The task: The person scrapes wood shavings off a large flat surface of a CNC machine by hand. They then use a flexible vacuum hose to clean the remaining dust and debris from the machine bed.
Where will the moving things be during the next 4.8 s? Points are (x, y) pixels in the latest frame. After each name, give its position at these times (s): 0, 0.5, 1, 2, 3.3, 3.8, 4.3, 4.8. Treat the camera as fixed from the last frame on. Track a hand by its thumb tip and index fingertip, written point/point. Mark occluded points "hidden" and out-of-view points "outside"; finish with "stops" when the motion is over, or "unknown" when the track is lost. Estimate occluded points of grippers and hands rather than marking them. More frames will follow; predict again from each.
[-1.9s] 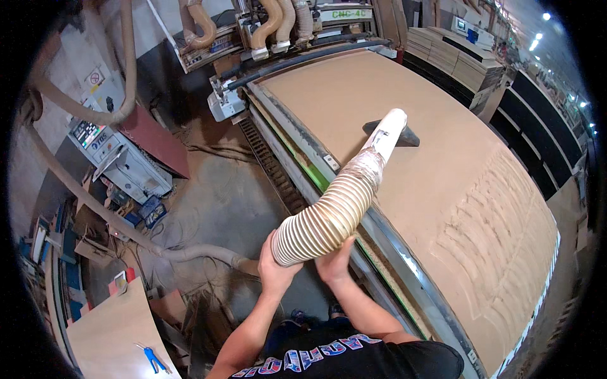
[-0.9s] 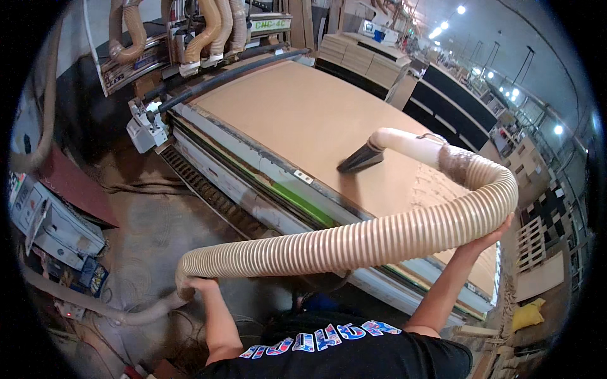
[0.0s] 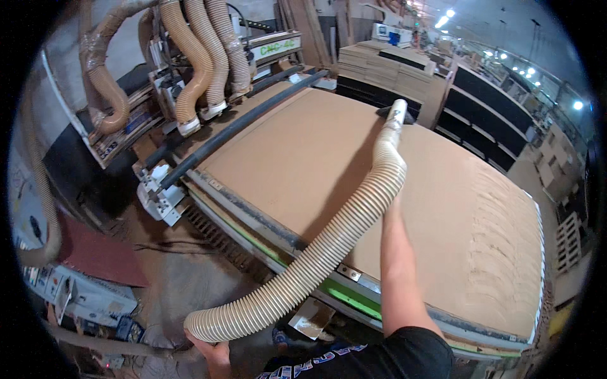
ribbed flexible vacuum hose with nozzle: (327, 251) (345, 305) (376, 362) (432, 289) (479, 308) (464, 310) (498, 356) (502, 353)
left hand: (214, 336)/(180, 324) (207, 275)/(222, 270) (230, 263)/(249, 262) (250, 350)/(263, 333) outside/(351, 375) outside outside outside/(357, 372)
right hand: (391, 172)/(384, 164) (516, 315)/(521, 288) unknown

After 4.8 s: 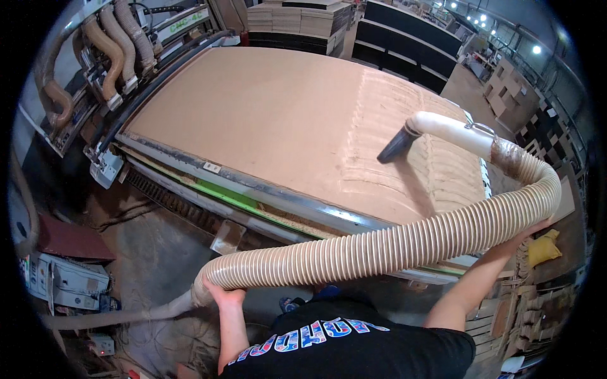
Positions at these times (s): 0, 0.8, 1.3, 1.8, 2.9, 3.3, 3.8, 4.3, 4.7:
ribbed flexible vacuum hose with nozzle: (384, 251) (374, 204) (383, 262) (387, 272) (378, 211) (407, 248) (425, 253) (388, 195) (343, 177)
left hand: (202, 273)/(222, 261) (205, 272)/(221, 258) (197, 266)/(215, 255) (205, 259)/(225, 250) (239, 326)/(249, 305) (231, 327)/(244, 309) (234, 302)/(250, 287) (244, 290)/(257, 273) (251, 313)/(259, 291)
right hand: (547, 221)/(542, 195) (495, 143)/(476, 124) (550, 222)/(543, 199) (528, 242)/(527, 231) (463, 119)/(446, 109) (527, 155)/(514, 140) (541, 189)/(533, 173) (455, 124)/(447, 115) (387, 75)/(371, 71)

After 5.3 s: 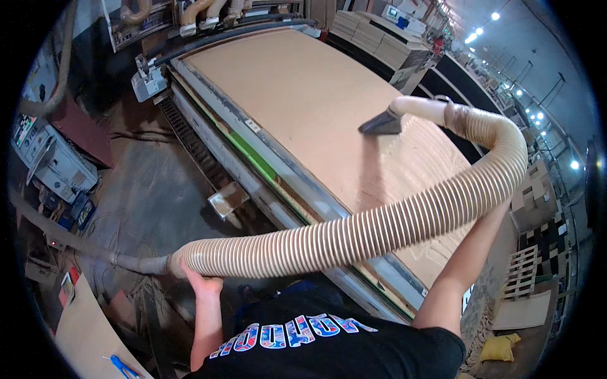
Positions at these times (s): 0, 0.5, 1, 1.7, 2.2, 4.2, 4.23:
ribbed flexible vacuum hose with nozzle: (370, 234) (327, 218) (285, 165) (333, 277) (366, 316) (444, 368) (446, 365)
left hand: (182, 256)/(200, 246) (169, 234)/(189, 226) (160, 231)/(178, 221) (178, 213)/(199, 210) (207, 231)/(230, 230) (298, 349)/(311, 330) (302, 348)/(314, 330)
right hand: (520, 154)/(513, 140) (474, 188)/(467, 172) (382, 122)/(373, 114) (505, 305)/(500, 287) (494, 362)/(500, 344) (519, 366)/(524, 353) (519, 364)/(524, 351)

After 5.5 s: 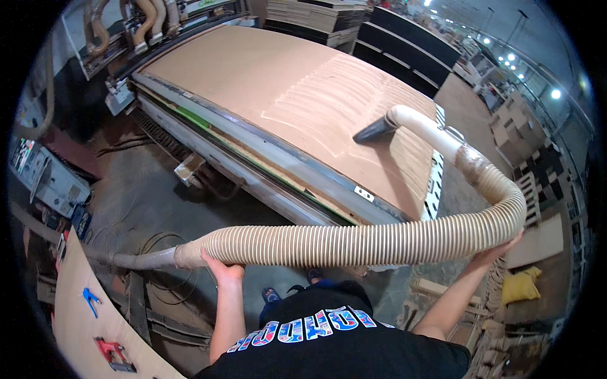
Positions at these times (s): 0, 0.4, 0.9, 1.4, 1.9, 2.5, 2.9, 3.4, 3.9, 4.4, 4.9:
ribbed flexible vacuum hose with nozzle: (375, 244) (362, 271) (329, 173) (290, 113) (255, 118) (259, 141) (271, 137) (269, 145) (262, 145) (264, 144) (246, 124)
small thin wood splinter: hidden hidden (331, 78) (331, 78) (331, 78) (331, 78) (331, 78) (329, 82) (314, 76) (298, 77) hidden
left hand: (200, 249)/(219, 239) (195, 231)/(217, 226) (185, 180)/(204, 179) (166, 163)/(184, 162) (154, 152)/(171, 151) (166, 133)/(181, 134) (167, 120)/(179, 124) (165, 120)/(175, 125) (165, 122)/(175, 127) (160, 138)/(172, 142) (167, 126)/(181, 129)
right hand: (519, 236)/(514, 218) (522, 295)/(525, 272) (459, 198)/(458, 181) (394, 87)/(384, 81) (399, 82)/(393, 80) (403, 162)/(397, 163) (353, 93)/(362, 91) (332, 83)/(336, 85) (316, 75)/(318, 76) (293, 77)/(296, 79) (241, 93)/(243, 86)

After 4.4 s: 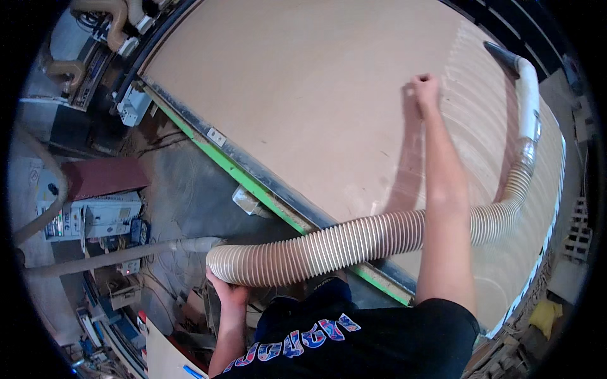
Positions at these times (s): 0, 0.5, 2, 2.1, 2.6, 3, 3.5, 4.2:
ribbed flexible vacuum hose with nozzle: (370, 238) (345, 233) (385, 165) (382, 166) (383, 169) (386, 169) (386, 166) (381, 155)
left hand: (208, 267)/(225, 253) (206, 238)/(230, 225) (280, 91)/(269, 125) (278, 89)/(266, 122) (279, 87)/(268, 115) (278, 87)/(267, 115) (279, 91)/(264, 123) (281, 88)/(265, 124)
right hand: (409, 79)/(412, 80) (338, 239)/(340, 216) (458, 72)/(462, 73) (457, 66)/(463, 68) (461, 65)/(461, 67) (460, 64)/(461, 65) (433, 68)/(432, 65) (420, 81)/(422, 82)

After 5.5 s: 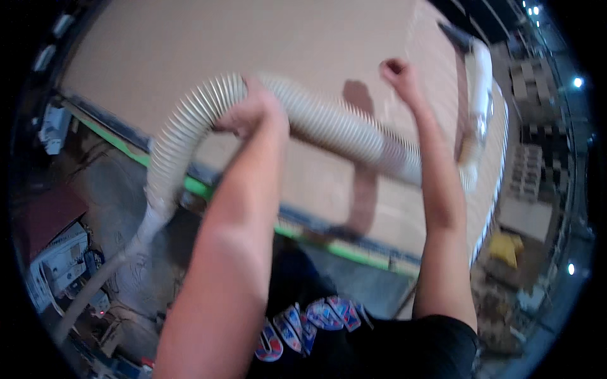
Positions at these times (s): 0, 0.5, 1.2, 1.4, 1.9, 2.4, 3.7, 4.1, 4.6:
ribbed flexible vacuum hose with nozzle: (337, 131) (365, 140) (396, 221) (387, 260) (367, 343) (411, 375) (430, 313) (434, 330) (443, 344)
left hand: (254, 71)/(222, 113) (249, 87)/(226, 132) (192, 335)/(184, 304) outside outside outside/(260, 364) (377, 369)/(373, 353) (369, 378)/(367, 364) (370, 368)/(372, 352)
right hand: (385, 71)/(386, 68) (418, 333)/(421, 335) (461, 190)/(445, 174) (454, 187)/(438, 162) (491, 195)/(477, 160) (512, 338)/(517, 323) (482, 237)/(470, 237) (502, 264)/(495, 259) (503, 318)/(504, 306)

